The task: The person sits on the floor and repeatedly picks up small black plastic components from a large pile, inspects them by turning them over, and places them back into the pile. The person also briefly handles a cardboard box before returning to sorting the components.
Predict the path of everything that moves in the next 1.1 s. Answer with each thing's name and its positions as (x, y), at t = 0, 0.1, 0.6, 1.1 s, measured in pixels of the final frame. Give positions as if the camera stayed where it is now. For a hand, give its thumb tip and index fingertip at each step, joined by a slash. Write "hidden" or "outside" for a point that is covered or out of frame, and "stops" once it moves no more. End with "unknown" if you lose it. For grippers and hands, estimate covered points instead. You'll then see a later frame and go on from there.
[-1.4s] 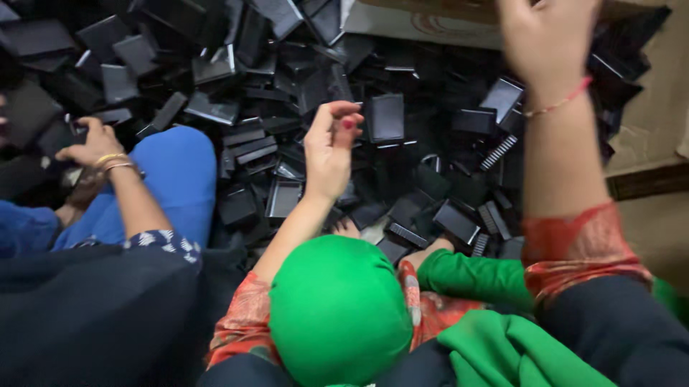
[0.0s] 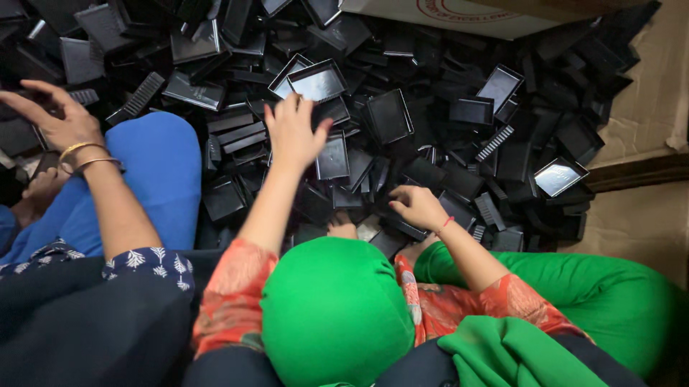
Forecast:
shiny black rectangular plastic tray: (317, 83) (318, 83) (287, 189) (325, 151)
left hand: (336, 118)/(317, 92) (330, 107)/(309, 56) (312, 159)/(308, 120) outside
right hand: (392, 204)/(391, 193) (390, 195)/(390, 182) (330, 73)/(329, 34) (335, 76)/(334, 60)

